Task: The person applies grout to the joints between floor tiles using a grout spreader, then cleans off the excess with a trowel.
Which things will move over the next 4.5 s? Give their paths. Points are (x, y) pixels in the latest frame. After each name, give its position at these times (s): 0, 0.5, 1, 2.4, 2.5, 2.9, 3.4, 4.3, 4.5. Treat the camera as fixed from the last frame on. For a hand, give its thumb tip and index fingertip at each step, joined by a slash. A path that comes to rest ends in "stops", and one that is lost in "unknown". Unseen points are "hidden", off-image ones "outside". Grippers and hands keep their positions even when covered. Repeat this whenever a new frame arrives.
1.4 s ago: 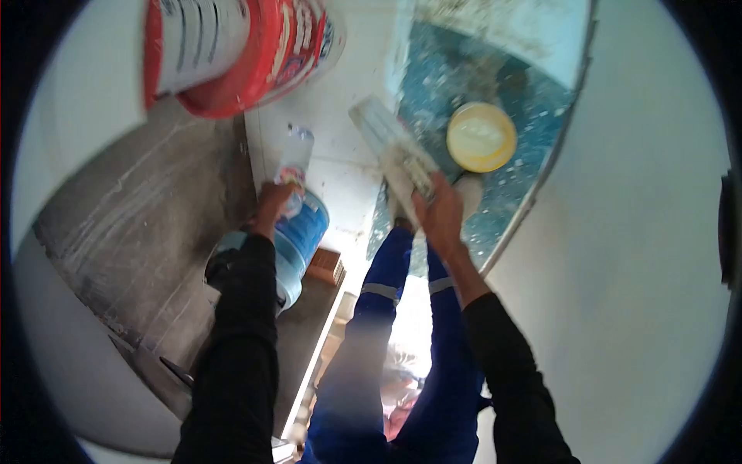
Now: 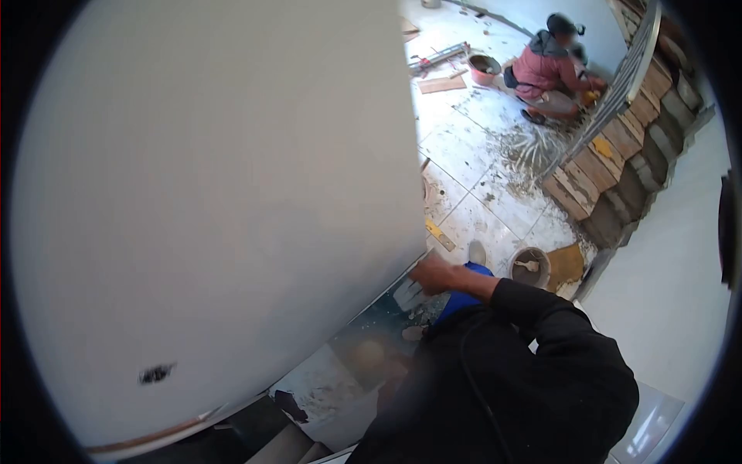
flat rectangular trowel: (412, 290) (513, 143) (476, 79) (419, 7) (421, 5) outside outside hidden hidden
left hand: (383, 378)/(384, 378) (447, 294)/(444, 301) (456, 187)/(455, 197) (356, 9)/(356, 11) (355, 3)/(355, 6) outside outside outside outside
right hand: (429, 286)/(423, 281) (522, 144)/(520, 138) (481, 76)/(485, 74) (417, 7)/(423, 8) (418, 4)/(425, 6) (417, 3)/(421, 4) outside outside outside

